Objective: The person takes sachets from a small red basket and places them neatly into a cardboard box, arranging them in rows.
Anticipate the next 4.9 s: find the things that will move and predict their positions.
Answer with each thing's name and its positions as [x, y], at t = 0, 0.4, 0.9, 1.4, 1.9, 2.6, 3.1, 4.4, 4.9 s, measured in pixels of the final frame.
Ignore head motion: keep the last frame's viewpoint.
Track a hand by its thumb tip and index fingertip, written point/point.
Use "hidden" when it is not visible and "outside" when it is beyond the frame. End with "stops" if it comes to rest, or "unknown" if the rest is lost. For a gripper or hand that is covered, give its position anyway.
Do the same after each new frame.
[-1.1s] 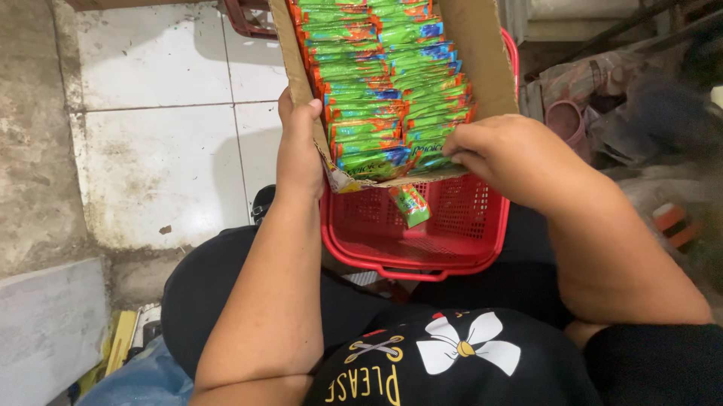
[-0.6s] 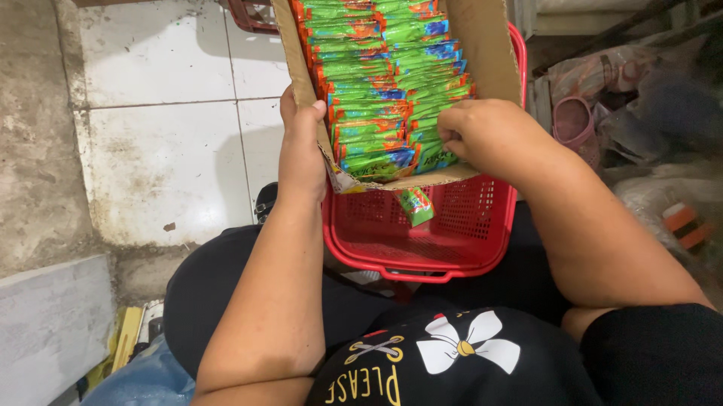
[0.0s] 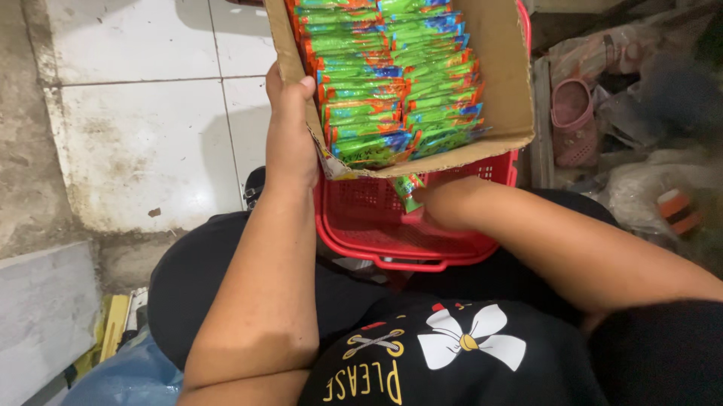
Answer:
cardboard box of sachets: [398, 54] [399, 59] [389, 44] [378, 29] [375, 32] [372, 38] [373, 37] [374, 25] [382, 18]
wide green Rejoice sachet: hidden hidden [383, 197] [426, 142] [472, 77] [430, 137] [411, 112] [427, 123] [435, 122]
narrow green and orange sachet: [408, 192] [408, 192] [408, 192] [408, 192] [408, 192] [408, 192] [408, 192] [408, 192] [396, 207]
left hand: [304, 83]/[296, 47] [300, 85]/[295, 48] [293, 80]/[287, 47] [285, 87]/[280, 52] [282, 87]/[282, 56] [282, 95]/[281, 63] [286, 99]/[281, 61] [269, 79]/[281, 53] [283, 80]/[291, 52]
right hand: [417, 218]/[421, 202] [389, 187]/[393, 185] [390, 217]/[394, 220] [448, 173]/[459, 140] [504, 62]/[506, 49] [444, 153]/[446, 126] [423, 115]/[424, 87] [404, 199]/[399, 179] [394, 196]/[393, 185]

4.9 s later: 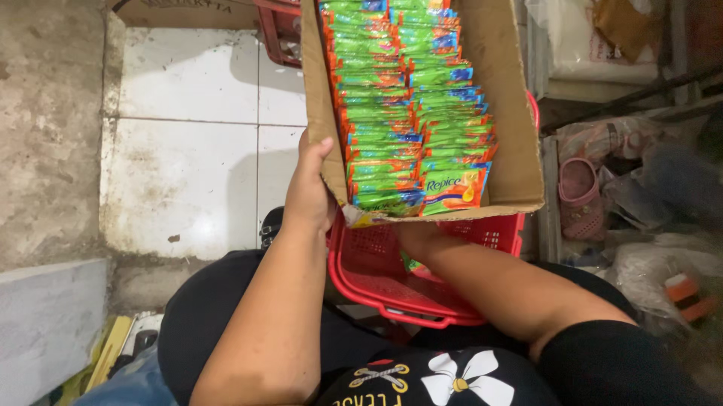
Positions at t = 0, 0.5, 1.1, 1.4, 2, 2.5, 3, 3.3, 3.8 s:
cardboard box of sachets: [416, 99] [409, 110] [411, 106] [409, 103] [409, 96] [406, 89] [422, 88] [426, 75] [456, 60]
narrow green and orange sachet: [411, 262] [444, 266] [464, 205] [471, 210] hidden hidden hidden hidden hidden
left hand: [326, 140]/[333, 117] [321, 141]/[323, 112] [326, 145]/[329, 117] [326, 145]/[333, 119] [324, 148]/[337, 123] [322, 151]/[343, 128] [326, 164]/[351, 131] [329, 150]/[346, 111] [358, 116]/[388, 80]
right hand: [405, 249]/[405, 238] [474, 249]/[467, 238] [491, 197]/[492, 185] [485, 204]/[482, 185] [501, 165]/[522, 120] [452, 222]/[408, 199] [449, 239]/[412, 214] [450, 221]/[415, 190] [463, 203]/[428, 162]

